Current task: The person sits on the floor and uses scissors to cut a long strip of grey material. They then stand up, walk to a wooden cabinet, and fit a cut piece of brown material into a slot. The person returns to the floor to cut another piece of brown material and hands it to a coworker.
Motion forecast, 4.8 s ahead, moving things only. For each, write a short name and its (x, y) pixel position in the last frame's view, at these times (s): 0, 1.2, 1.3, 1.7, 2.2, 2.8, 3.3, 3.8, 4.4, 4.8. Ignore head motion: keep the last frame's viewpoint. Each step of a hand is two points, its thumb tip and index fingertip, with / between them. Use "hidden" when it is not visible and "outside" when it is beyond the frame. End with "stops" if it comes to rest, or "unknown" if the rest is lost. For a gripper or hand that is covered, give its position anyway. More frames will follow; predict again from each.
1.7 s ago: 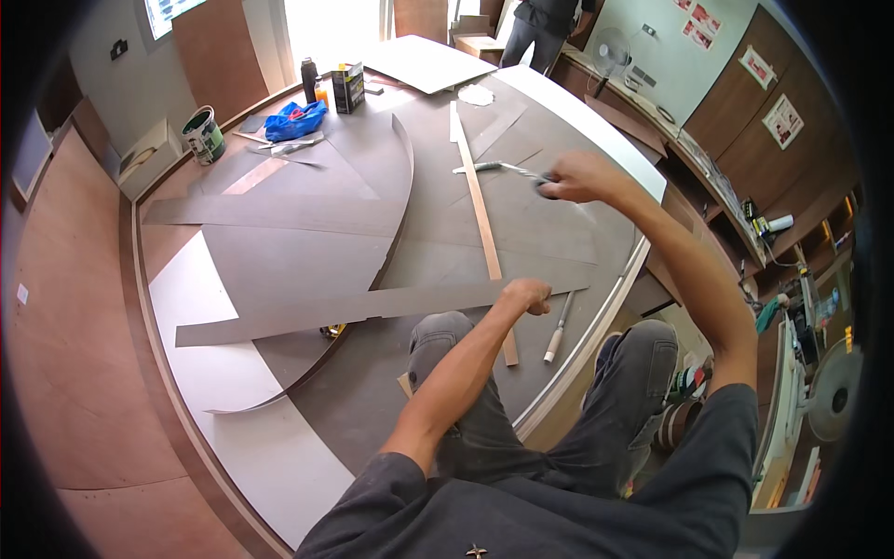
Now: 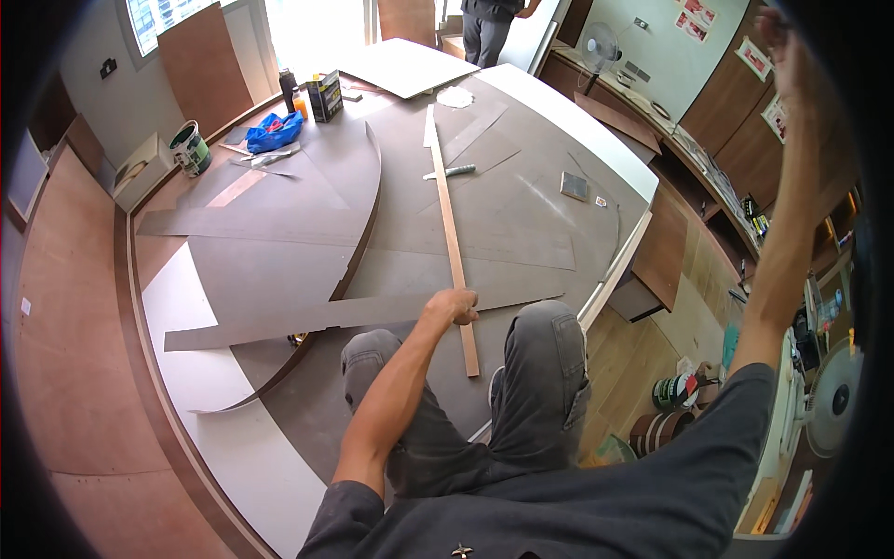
long grey laminate strip: (370, 310) (389, 308) (369, 311) (357, 307) (344, 310) (402, 296) (425, 276) (445, 253) (466, 262) (488, 257)
black-handled scissors: hidden (746, 131) (681, 158) (460, 330) (456, 299) (443, 308) (464, 286) (587, 229) (502, 287) (487, 266)
left hand: (473, 317)/(469, 307) (460, 311)/(456, 302) (453, 312)/(448, 303) (416, 276)/(408, 263) (432, 289)/(423, 279) (425, 297)/(418, 285) (425, 289)/(420, 279) (427, 257)/(424, 250) (409, 257)/(405, 251) (399, 268)/(396, 262)

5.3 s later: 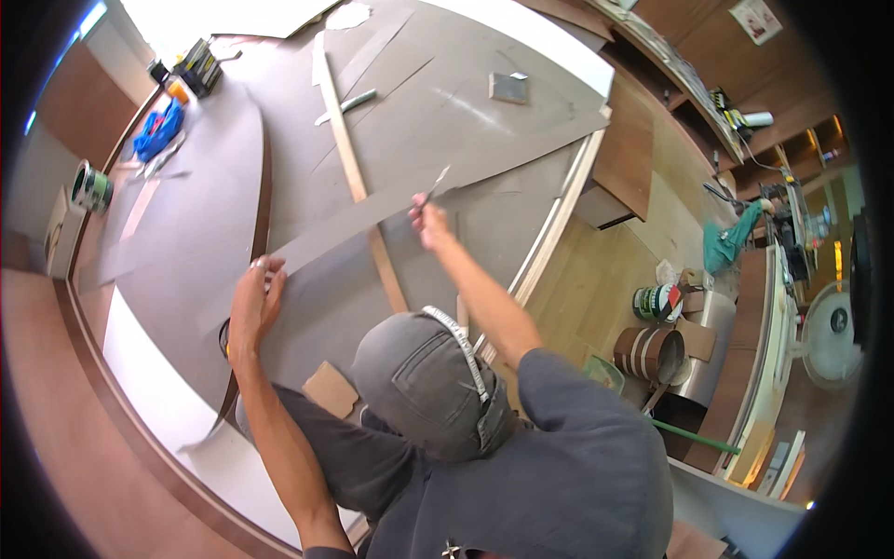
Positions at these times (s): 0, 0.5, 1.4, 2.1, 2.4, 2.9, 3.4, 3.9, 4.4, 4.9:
long grey laminate strip: (398, 198) (371, 244) (417, 212) (425, 215) (425, 218) (432, 235) (435, 248) (454, 239) (449, 229) (411, 192)
black-handled scissors: (432, 191) (489, 221) (438, 340) (424, 334) (418, 333) (449, 289) (483, 246) (486, 225) (486, 196) (486, 118)
left hand: (280, 272)/(280, 264) (221, 305)/(221, 298) (286, 305)/(279, 280) (290, 316)/(277, 285) (292, 326)/(279, 297) (302, 342)/(286, 319) (298, 357)/(291, 335) (300, 378)/(291, 353) (336, 399)/(334, 380) (308, 372)/(309, 349)
right hand: (417, 197)/(416, 202) (479, 225)/(470, 229) (432, 344)/(434, 345) (419, 346)/(424, 348) (411, 342)/(419, 346) (435, 298)/(438, 300) (476, 244)/(474, 239) (473, 224)/(468, 226) (470, 192)/(466, 196) (469, 110)/(462, 119)

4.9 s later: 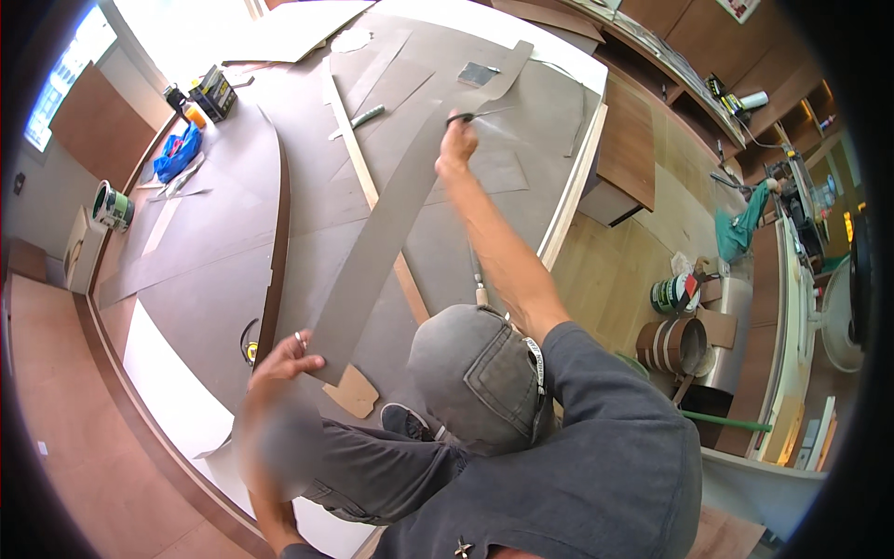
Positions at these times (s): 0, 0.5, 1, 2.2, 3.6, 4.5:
long grey laminate strip: (409, 186) (368, 155) (415, 191) (459, 245) (458, 257) (462, 263)
black-handled scissors: (472, 116) (427, 64) (494, 235) (511, 340) stops
left hand: (321, 364)/(322, 343) (320, 375)/(326, 335) (447, 296)/(434, 282) (483, 304)/(477, 293) (480, 309)/(459, 302) (481, 312)/(470, 304)
right hand: (456, 110)/(451, 121) (411, 58)/(405, 68) (484, 245)/(480, 250) (513, 348)/(508, 365) (510, 348)/(506, 364) (508, 355)/(511, 369)

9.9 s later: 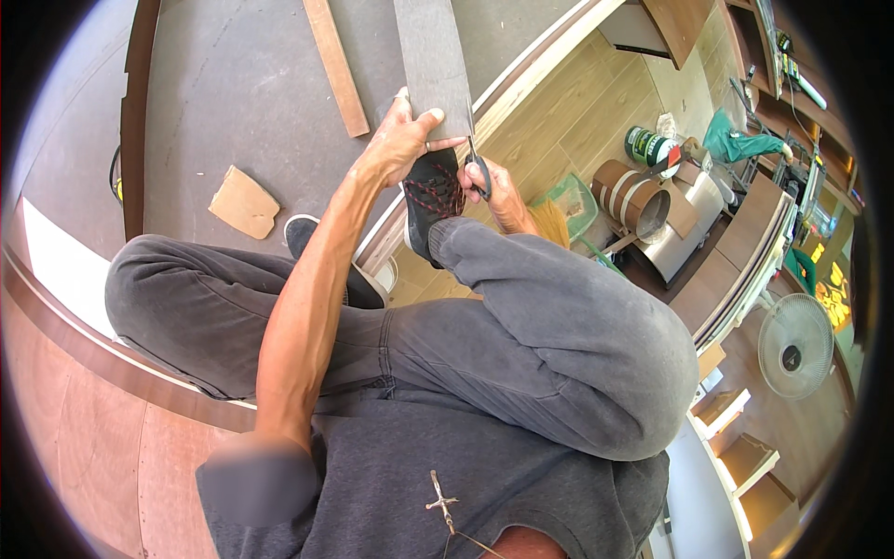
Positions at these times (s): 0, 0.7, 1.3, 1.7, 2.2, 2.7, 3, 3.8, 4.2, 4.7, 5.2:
long grey laminate strip: (427, 35) (432, 33) (392, 41) (350, 46) stops
black-handled scissors: (474, 151) (474, 154) (480, 177) (430, 155) (418, 152) stops
left hand: (445, 110)/(438, 91) (445, 114)/(440, 91) (400, 127)/(397, 101) (355, 139)/(329, 116) (343, 144)/(336, 118) (342, 144)/(337, 116) (340, 145)/(340, 118) stops
right hand: (469, 164)/(469, 184) (475, 170)/(467, 187) (500, 197)/(507, 212) (442, 168)/(475, 169) (432, 165)/(464, 161) stops

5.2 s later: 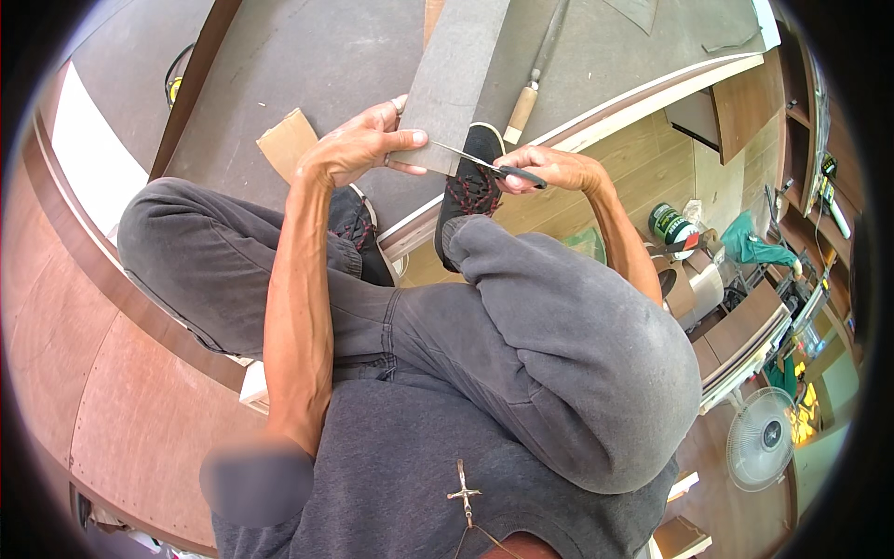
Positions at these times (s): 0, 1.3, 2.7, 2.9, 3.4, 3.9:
long grey laminate strip: (467, 42) (472, 45) (477, 44) (483, 39) (506, 40) (557, 67)
black-handled scissors: (493, 166) (496, 172) (496, 175) (507, 181) (546, 161) (551, 217)
left hand: (433, 136)/(434, 105) (440, 142)/(440, 110) (449, 141)/(448, 106) (455, 135)/(454, 100) (486, 142)/(484, 112) (545, 166)/(538, 134)
right hand: (502, 183)/(528, 189) (507, 190)/(531, 192) (503, 195)/(513, 201) (514, 205)/(513, 197) (549, 183)/(522, 183) (555, 237)/(531, 242)

